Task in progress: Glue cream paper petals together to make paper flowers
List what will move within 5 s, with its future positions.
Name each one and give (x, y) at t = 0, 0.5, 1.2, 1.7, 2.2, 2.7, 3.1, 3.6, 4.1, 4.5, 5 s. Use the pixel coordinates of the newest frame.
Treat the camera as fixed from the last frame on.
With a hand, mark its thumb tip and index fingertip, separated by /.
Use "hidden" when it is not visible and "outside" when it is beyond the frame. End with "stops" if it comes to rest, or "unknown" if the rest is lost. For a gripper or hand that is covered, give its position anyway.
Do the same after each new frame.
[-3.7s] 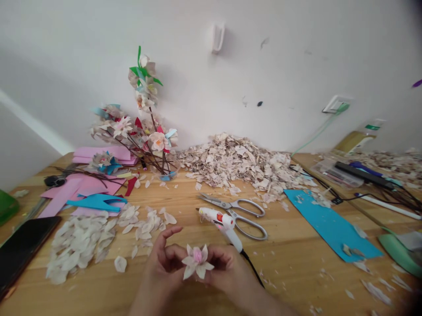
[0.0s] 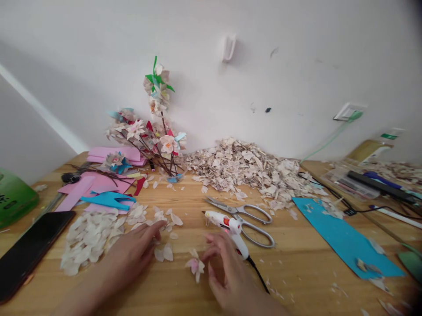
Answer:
cream paper flower with pink center: (196, 265) (201, 249) stops
white hot glue gun: (229, 225) (229, 225) (229, 225) (229, 225) (229, 225) (228, 224) (234, 227) (228, 252) stops
cream paper petal: hidden (156, 236) (197, 258) (196, 269) (196, 267) (181, 242) (180, 243) (179, 241) (180, 242) stops
left hand: (149, 242)/(165, 225) (150, 242)/(162, 227) (193, 255)/(186, 233) (192, 260)/(185, 242) (192, 262)/(178, 243) (179, 240)/(166, 228) (179, 239)/(166, 227) (176, 237)/(161, 227) (178, 240)/(162, 228) stops
right hand: (217, 270)/(205, 239) (214, 272)/(206, 234) (197, 268)/(197, 265) (199, 267)/(200, 276) (205, 265)/(203, 272) (233, 238)/(236, 208) (224, 233)/(224, 230) (215, 264)/(217, 262) stops

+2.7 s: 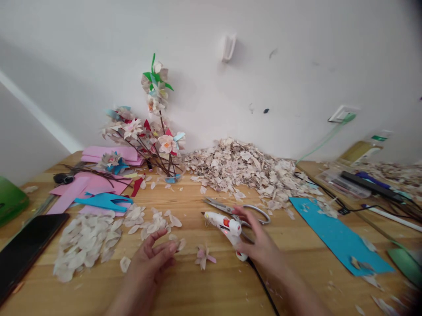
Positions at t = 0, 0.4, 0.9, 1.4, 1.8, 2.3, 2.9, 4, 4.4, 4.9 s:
cream paper flower with pink center: (204, 257) (204, 257) (204, 257) (204, 257) (204, 257) (204, 257) (204, 257) (201, 258) (204, 261) (206, 266)
white hot glue gun: (228, 226) (234, 228) (228, 254) (229, 253) (228, 255) (229, 254) (228, 252) (231, 228) stops
cream paper petal: (181, 245) (180, 245) (179, 243) (180, 245) (179, 244) (180, 247) (181, 247) (179, 247) (178, 246) (188, 263)
left hand: (179, 242)/(165, 230) (179, 241)/(165, 229) (176, 240)/(159, 230) (178, 243)/(161, 230) (177, 242)/(160, 230) (178, 244)/(161, 232) (181, 246)/(164, 232) (177, 245)/(164, 230) (177, 245)/(162, 231) (187, 261)/(172, 243)
right hand: (233, 239)/(235, 209) (224, 235)/(224, 232) (216, 267)/(217, 264) (217, 267)/(215, 263) (216, 267)/(215, 264) (216, 268)/(216, 262) (216, 266)/(212, 258) (217, 265)/(211, 256) (213, 262)/(214, 252) (209, 266)/(219, 250)

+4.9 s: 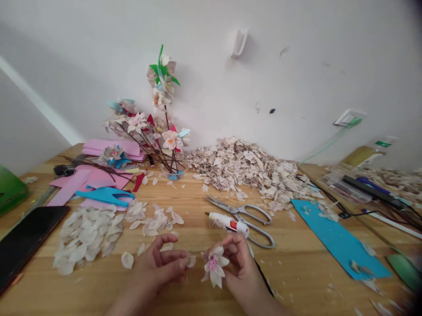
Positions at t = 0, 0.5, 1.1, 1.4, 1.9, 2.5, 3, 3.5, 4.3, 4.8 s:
cream paper flower with pink center: (214, 265) (210, 269) (207, 269) (209, 258) (200, 264) (200, 273) (201, 283) (201, 289) (194, 263) (194, 255)
cream paper petal: (191, 261) (196, 270) (197, 269) (196, 263) hidden hidden hidden hidden hidden hidden
left hand: (191, 258)/(174, 240) (196, 268)/(180, 248) (197, 267)/(182, 247) (191, 272)/(182, 242) (196, 267)/(177, 237) (194, 272)/(178, 240) (194, 277)/(180, 244) (193, 280)/(182, 244) (142, 215)/(137, 197) (139, 217)/(138, 200)
right hand: (211, 264)/(222, 249) (210, 270)/(217, 253) (213, 269)/(216, 256) (205, 268)/(220, 250) (201, 286)/(212, 256) (199, 299)/(212, 258) (207, 293)/(211, 262) (208, 296)/(209, 269) (207, 267)/(204, 250) (210, 275)/(203, 254)

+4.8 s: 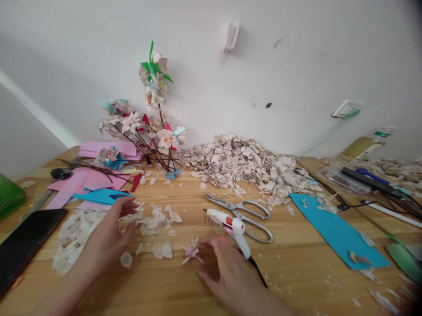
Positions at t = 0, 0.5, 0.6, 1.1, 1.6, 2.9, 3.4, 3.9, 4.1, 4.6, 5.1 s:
cream paper flower with pink center: (192, 252) (199, 254) (198, 252) (205, 234) (205, 240) stops
white hot glue gun: (231, 224) (231, 224) (231, 224) (231, 224) (231, 224) (231, 224) (231, 224) (231, 225) (229, 224) (232, 251) (230, 251)
cream paper petal: hidden hidden hidden hidden hidden (192, 265) (190, 257) (179, 243) stops
left hand: (136, 217)/(134, 200) (131, 219)/(134, 200) (131, 219)/(134, 200) (148, 256)/(168, 233) (146, 254)/(166, 233) (185, 278)/(188, 240) (190, 254)/(180, 238) (179, 241)/(168, 229) stops
right hand: (208, 271)/(201, 251) (215, 263)/(212, 242) (217, 265)/(218, 237) (216, 267)/(209, 236) (212, 273)/(211, 241) (199, 267)/(206, 237) (211, 259)/(221, 233) (231, 239)/(236, 208) (224, 234)/(225, 224) (223, 266)/(223, 260) unknown

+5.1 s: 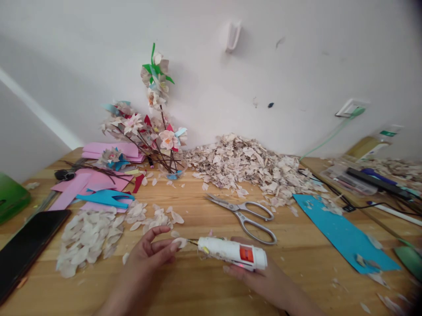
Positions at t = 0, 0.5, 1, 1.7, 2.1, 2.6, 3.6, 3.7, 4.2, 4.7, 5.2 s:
cream paper flower with pink center: (209, 242) (209, 242) (209, 242) (209, 242) (209, 242) (209, 242) (209, 242) (209, 242) (211, 243) (211, 262) (207, 286)
white hot glue gun: (233, 254) (231, 254) (232, 255) (231, 255) (231, 255) (232, 256) (238, 220) stops
cream paper petal: (180, 243) (179, 243) (180, 243) (180, 243) (179, 244) (180, 244) (171, 234) (172, 234) (174, 235) (175, 238) (190, 266)
left hand: (180, 241)/(168, 229) (180, 241)/(168, 229) (181, 242)/(168, 229) (181, 242)/(169, 230) (181, 242)/(169, 230) (181, 243)/(170, 230) (169, 233)/(159, 223) (170, 233)/(159, 223) (171, 234)/(160, 225) (174, 237)/(164, 227) (190, 265)/(177, 246)

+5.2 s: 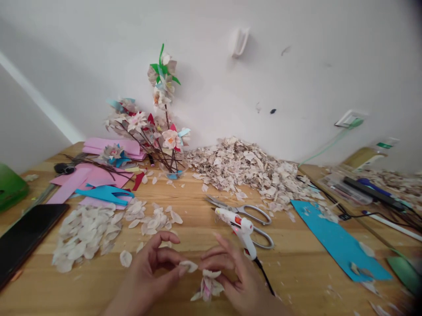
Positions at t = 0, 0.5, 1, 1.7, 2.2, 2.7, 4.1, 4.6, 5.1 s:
cream paper flower with pink center: (208, 285) (203, 286) (203, 285) (203, 273) (201, 270) (200, 272) (198, 266) (202, 293) (203, 292)
cream paper petal: (189, 266) (192, 276) (191, 274) hidden hidden hidden hidden hidden hidden
left hand: (188, 265)/(176, 245) (196, 274)/(182, 253) (194, 276)/(181, 253) (181, 274)/(185, 238) (182, 277)/(183, 235) (183, 283)/(183, 239) (200, 276)/(175, 229) (199, 288)/(173, 224) (189, 279)/(175, 226)
right hand: (213, 270)/(216, 235) (212, 272)/(211, 239) (213, 274)/(206, 244) (209, 270)/(209, 237) (209, 274)/(205, 236) (211, 277)/(202, 236) (202, 290)/(200, 246) (202, 304)/(197, 244) (212, 291)/(202, 246)

